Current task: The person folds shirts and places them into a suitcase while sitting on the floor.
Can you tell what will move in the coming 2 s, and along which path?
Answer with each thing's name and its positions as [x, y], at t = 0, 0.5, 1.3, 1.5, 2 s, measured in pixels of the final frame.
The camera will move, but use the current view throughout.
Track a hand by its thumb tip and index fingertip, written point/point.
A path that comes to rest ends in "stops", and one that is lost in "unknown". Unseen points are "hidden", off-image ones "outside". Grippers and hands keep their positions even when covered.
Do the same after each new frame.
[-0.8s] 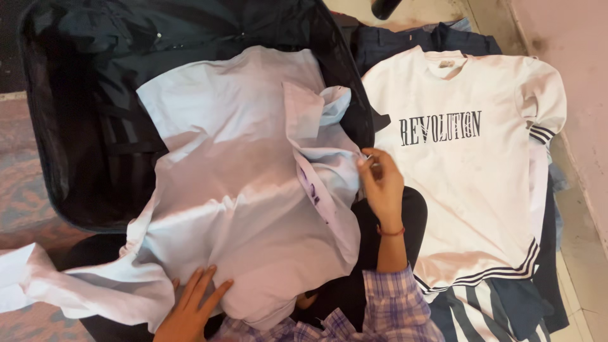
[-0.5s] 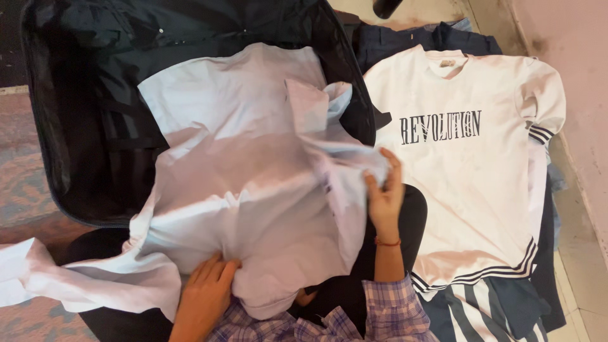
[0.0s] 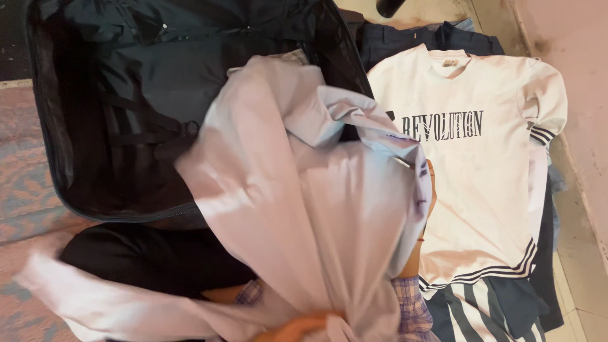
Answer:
light lavender collared shirt: [299, 199] [299, 167] [312, 168] [360, 203] [315, 165]
left hand: [299, 228]/[294, 195] [286, 221]/[259, 167] [275, 168]/[268, 165] [300, 194]/[296, 190] [244, 144]/[230, 107]
right hand: [417, 174]/[419, 164] [421, 168]/[419, 154] [414, 169]/[429, 157] [395, 184]/[408, 169] [432, 155]/[434, 150]

